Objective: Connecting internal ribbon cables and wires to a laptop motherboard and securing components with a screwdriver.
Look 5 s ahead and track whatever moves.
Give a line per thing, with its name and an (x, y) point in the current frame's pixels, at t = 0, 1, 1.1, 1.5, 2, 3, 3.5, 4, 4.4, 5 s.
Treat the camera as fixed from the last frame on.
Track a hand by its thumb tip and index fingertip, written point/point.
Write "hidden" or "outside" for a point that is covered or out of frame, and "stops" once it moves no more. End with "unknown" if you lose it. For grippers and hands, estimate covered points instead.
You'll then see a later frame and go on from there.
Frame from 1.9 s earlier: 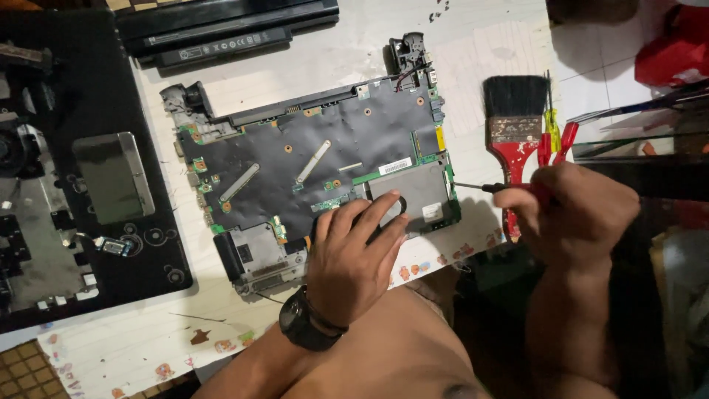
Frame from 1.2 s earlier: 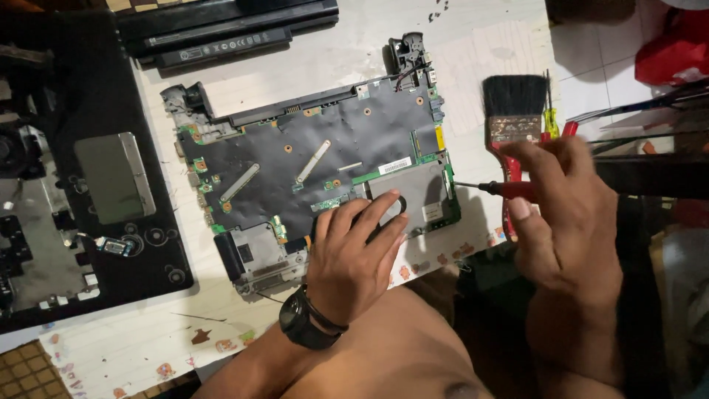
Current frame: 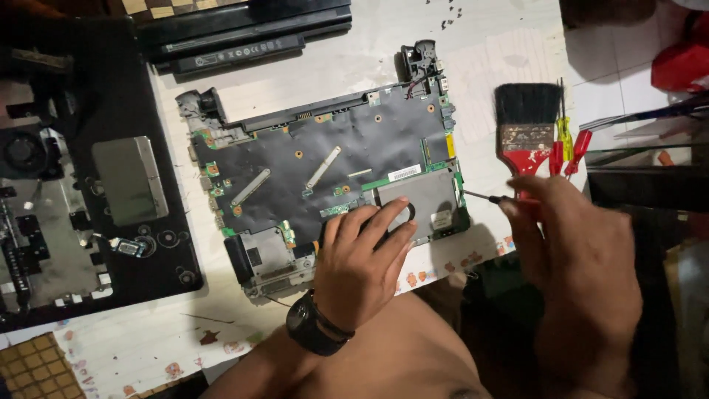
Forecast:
red and black screwdriver: (506, 202) (508, 199) (504, 197) (500, 197) (500, 197) (506, 197) (507, 197) (611, 208) (508, 200) (483, 190)
left hand: (404, 238)/(410, 226) (404, 239)/(410, 227) (404, 239)/(410, 229) (405, 240)/(410, 229) (405, 240)/(411, 229) (404, 239)/(410, 228) (403, 239)/(410, 228) (410, 247)/(410, 231) (333, 269)/(325, 240) (269, 302)/(238, 282)
right hand: (506, 209)/(515, 187) (503, 206)/(528, 178) (500, 199)/(522, 197) (519, 211)/(503, 188) (520, 215)/(501, 201) (519, 203)/(522, 195) (518, 214)/(522, 199) (591, 211)/(614, 233) (485, 193)/(486, 181) (455, 189)/(470, 186)

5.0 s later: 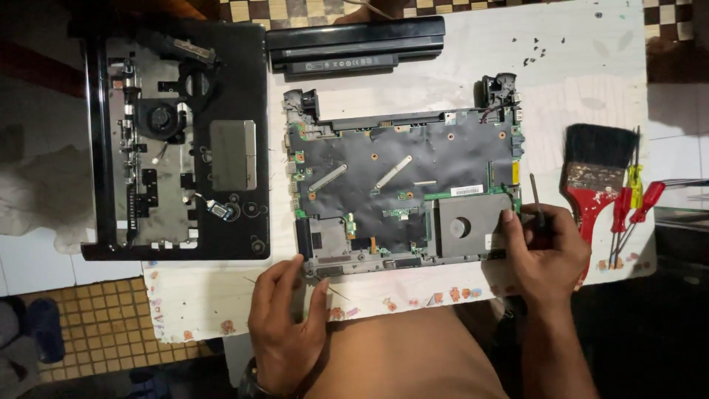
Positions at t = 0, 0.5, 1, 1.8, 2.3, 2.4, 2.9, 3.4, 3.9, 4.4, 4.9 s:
red and black screwdriver: (539, 218) (538, 214) (426, 290) (408, 294) (393, 300) (394, 295) (407, 298) (610, 210) (625, 175) (644, 167) (644, 167)
left hand: (322, 282)/(300, 258) (320, 283)/(301, 263) (336, 275)/(297, 251) (337, 274)/(297, 250) (337, 275)/(297, 252) (336, 274)/(298, 250) (335, 270)/(298, 249) (333, 272)/(295, 247) (323, 276)/(283, 250) (323, 278)/(281, 245) (311, 273)/(271, 238)
right hand: (511, 213)/(526, 213) (511, 207)/(523, 213) (435, 291)/(423, 254) (418, 294)/(413, 254) (389, 307)/(389, 256) (387, 302)/(388, 254) (390, 303)/(391, 260) (577, 229)/(579, 220) (549, 186)/(572, 174) (539, 200)/(547, 191) (533, 204)/(535, 204)

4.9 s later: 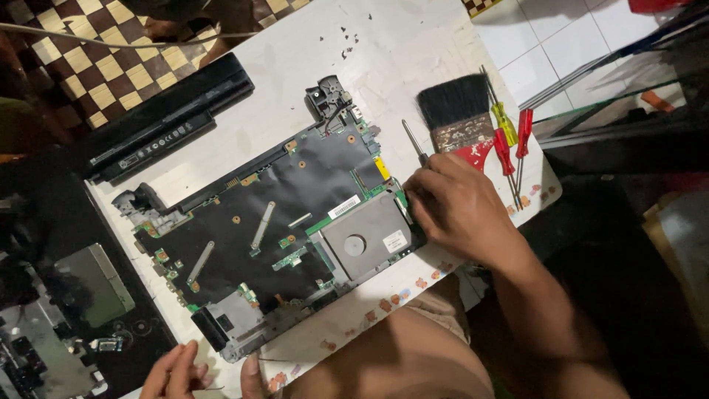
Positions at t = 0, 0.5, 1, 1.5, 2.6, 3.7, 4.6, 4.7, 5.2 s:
left hand: (242, 351)/(186, 337) (377, 217)/(385, 193) (392, 185)/(396, 181) (397, 182)/(394, 184) (405, 186)/(396, 190) (403, 190)/(396, 192) (391, 201)/(388, 200) (389, 204)/(386, 203) (385, 202)/(391, 203)
right hand: (412, 193)/(414, 192) (405, 190)/(407, 188) (404, 191)/(412, 186) (422, 216)/(420, 199) (413, 209)/(412, 207) (412, 209)/(410, 206) (417, 224)/(410, 214) (418, 223)/(410, 212) (412, 240)/(411, 211)

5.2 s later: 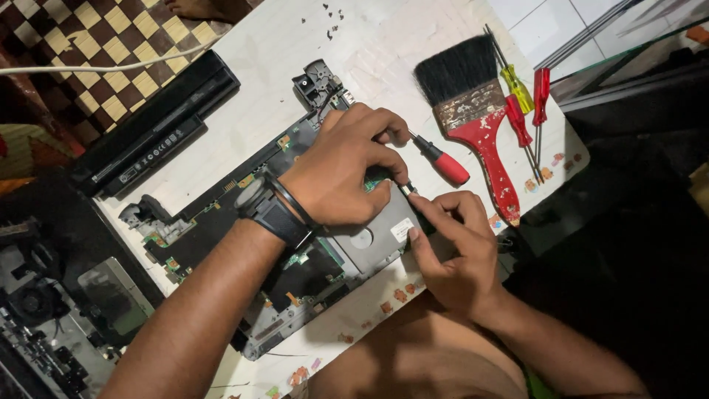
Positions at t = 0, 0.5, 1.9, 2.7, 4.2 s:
right hand: (419, 224)/(415, 194) (421, 234)/(416, 195) (429, 246)/(414, 194) (415, 235)/(416, 192) (415, 229)/(416, 190)

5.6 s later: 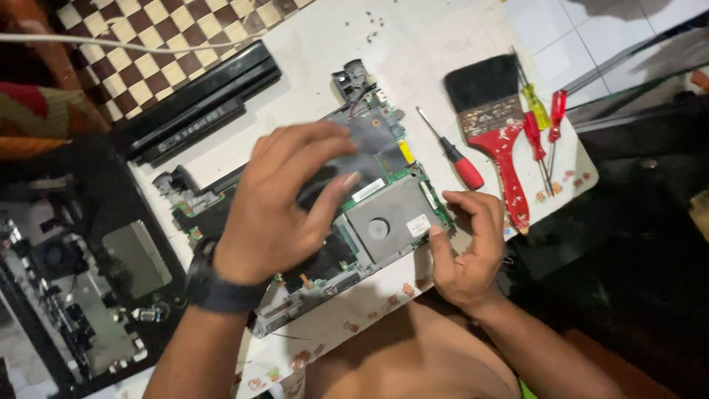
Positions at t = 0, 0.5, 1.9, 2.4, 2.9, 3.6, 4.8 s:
red and black screwdriver: (451, 151) (451, 151) (451, 151) (448, 152) (482, 129) (452, 127) (450, 130)
left hand: (352, 176)/(354, 149) (242, 294)/(231, 273) (271, 312)/(238, 293) (291, 318)/(251, 298) (306, 318)/(253, 302) (296, 324)/(252, 304) (154, 308)/(125, 329)
right hand: (438, 225)/(448, 196) (433, 227)/(445, 198) (427, 221)/(437, 192) (467, 189)/(483, 164) (494, 166)/(496, 148) (468, 148)/(463, 135) (468, 147)/(462, 134)

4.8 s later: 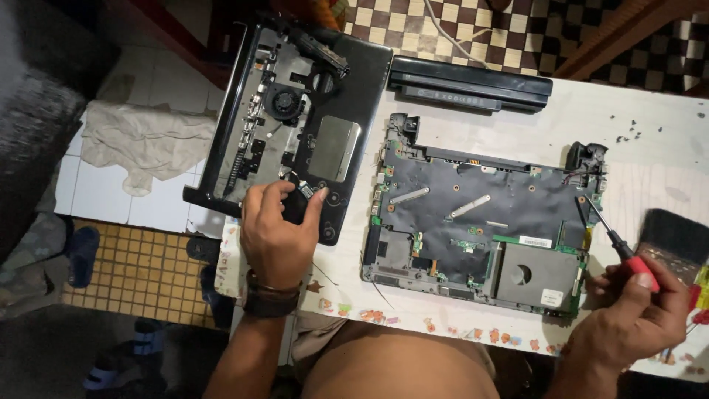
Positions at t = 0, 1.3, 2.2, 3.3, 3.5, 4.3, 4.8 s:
small circuit module with cable: (306, 191) (424, 266) (429, 266) (418, 271) (416, 259) (414, 266) hidden
left hand: (323, 193)/(294, 190) (416, 275)/(418, 258) (415, 275)/(420, 258) (429, 275)/(423, 257) (417, 268)/(420, 241) (412, 270)/(410, 261) (415, 267)/(422, 267)

